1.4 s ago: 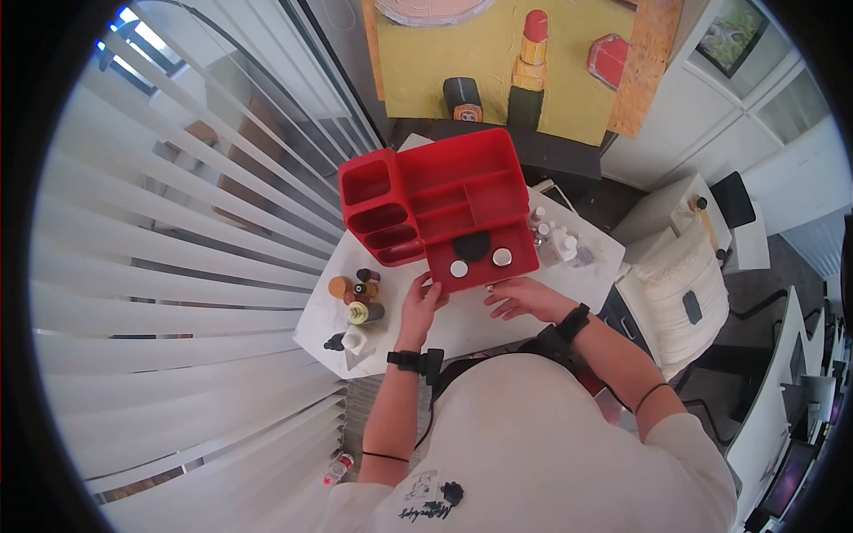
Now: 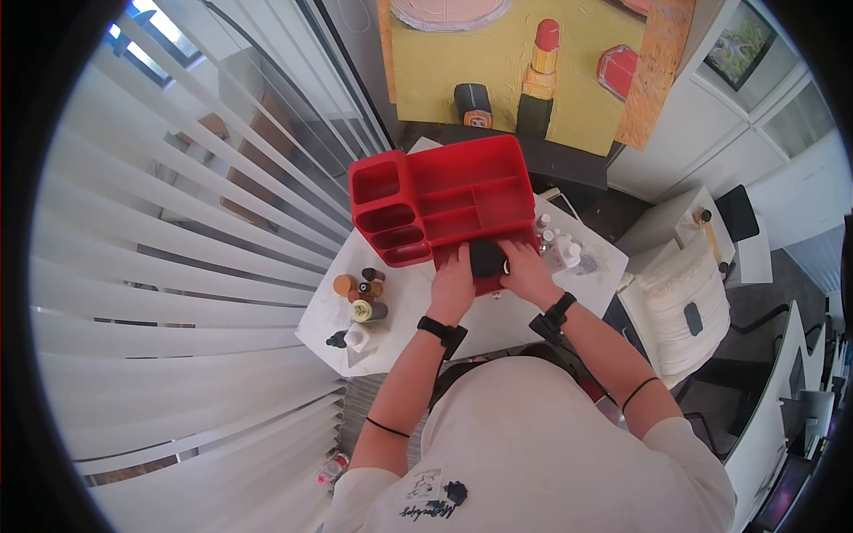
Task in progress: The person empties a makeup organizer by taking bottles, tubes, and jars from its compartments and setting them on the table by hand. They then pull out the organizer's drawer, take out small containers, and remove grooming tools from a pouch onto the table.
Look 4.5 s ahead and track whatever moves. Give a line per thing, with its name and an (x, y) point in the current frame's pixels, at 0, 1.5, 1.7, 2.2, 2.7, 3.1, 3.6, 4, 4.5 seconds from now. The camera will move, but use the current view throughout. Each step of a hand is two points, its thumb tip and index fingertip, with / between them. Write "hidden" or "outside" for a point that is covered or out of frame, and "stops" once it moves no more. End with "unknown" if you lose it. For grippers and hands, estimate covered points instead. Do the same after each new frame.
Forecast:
round black-lidded jar: (486, 257) (525, 314) (523, 309) (521, 307) (521, 307) (521, 307) (522, 307) (497, 305) (451, 307)
small white-lidded jar: hidden hidden hidden hidden hidden (482, 298) (465, 310) (442, 313) (420, 295)
small silver-lidded jar: (507, 266) hidden hidden (545, 312) (549, 314) (555, 302) (558, 291) stops
red organizer drawer with cream front: (485, 280) (485, 280) (485, 280) (482, 257) (479, 239) stops
left hand: (467, 280)/(463, 244) (508, 329)/(510, 305) (506, 324)/(508, 300) (495, 307)/(499, 280) (493, 271)/(495, 246) (481, 305)/(483, 297) (463, 315)/(468, 302) (440, 320)/(444, 305) (417, 302)/(419, 288)
right hand: (506, 275)/(499, 243) (543, 328)/(537, 302) (541, 321)/(534, 296) (547, 322)/(542, 294) (550, 324)/(546, 299) (556, 317)/(557, 296) (528, 327)/(532, 292) (503, 324)/(495, 286) (463, 323)/(455, 285)

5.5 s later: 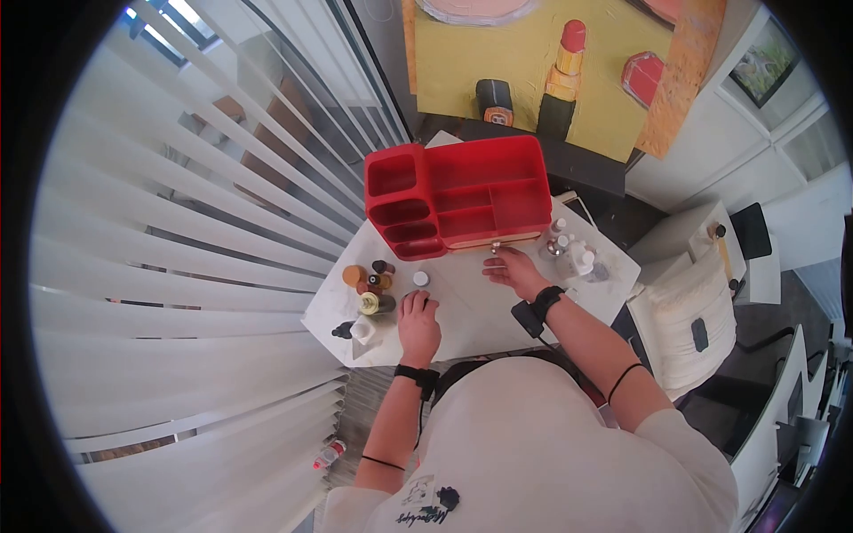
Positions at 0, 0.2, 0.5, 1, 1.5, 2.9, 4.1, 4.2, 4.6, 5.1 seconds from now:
red organizer drawer with cream front: (494, 247) (495, 246) (496, 254) (497, 269) (497, 278) (495, 248) stops
clear plastic tool case: hidden hidden (494, 256) (494, 256) (491, 267) (537, 317) (519, 320) (513, 319) (490, 332) (494, 339)
bunch of pink grooming tools: hidden hidden hidden (492, 258) (491, 265) (535, 313) (509, 309) (506, 310) hidden hidden
left hand: (430, 316)/(435, 304) (443, 308)/(446, 295) (459, 296)/(454, 272) (464, 288)/(456, 280) (462, 292)/(454, 287) (480, 272)/(481, 246) (475, 346)/(463, 325) (474, 346)/(465, 327) (481, 327)/(481, 319) (489, 326)/(486, 310)
right hand: (495, 245)/(490, 250) (495, 245)/(490, 251) (498, 261)/(491, 266) (511, 293)/(509, 291) (526, 273)/(535, 264) (566, 328)/(571, 329) (527, 340)/(525, 304) (525, 340)/(521, 302) (499, 340)/(506, 309) (499, 343)/(504, 316)

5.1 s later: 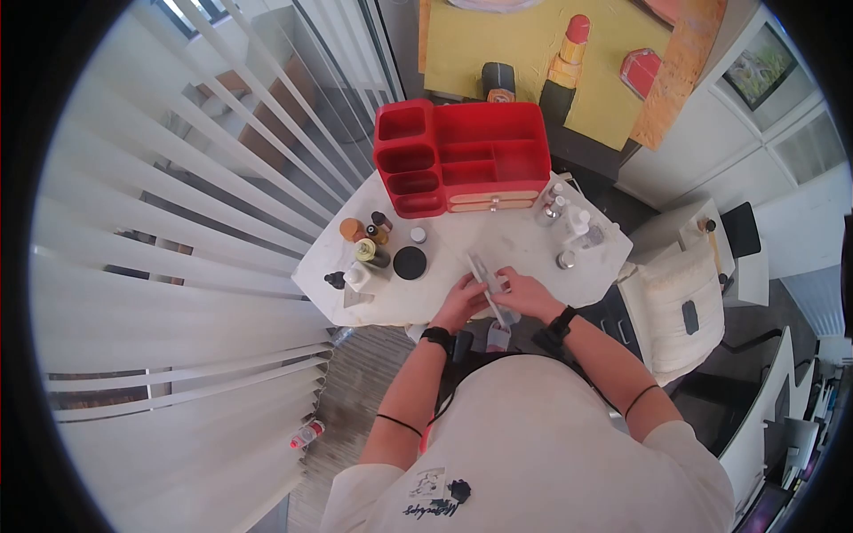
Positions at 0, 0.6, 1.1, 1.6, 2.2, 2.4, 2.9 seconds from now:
clear plastic tool case: (490, 290) (489, 289) (501, 278) (528, 267) (506, 257) (495, 256) (481, 264)
bunch of pink grooming tools: hidden hidden (500, 274) (505, 264) (478, 259) (470, 260) (462, 264)
left hand: (484, 282)/(481, 271) (483, 283)/(483, 269) (472, 273)/(487, 269) (509, 293)/(505, 281) (493, 281)/(479, 270) (491, 280)/(479, 270) (483, 279)/(478, 267)
right hand: (494, 298)/(499, 275) (495, 290)/(506, 285) (528, 291)/(516, 278) (542, 282)/(529, 264) (509, 282)/(508, 262) (503, 289)/(499, 267) (490, 307)/(498, 266)

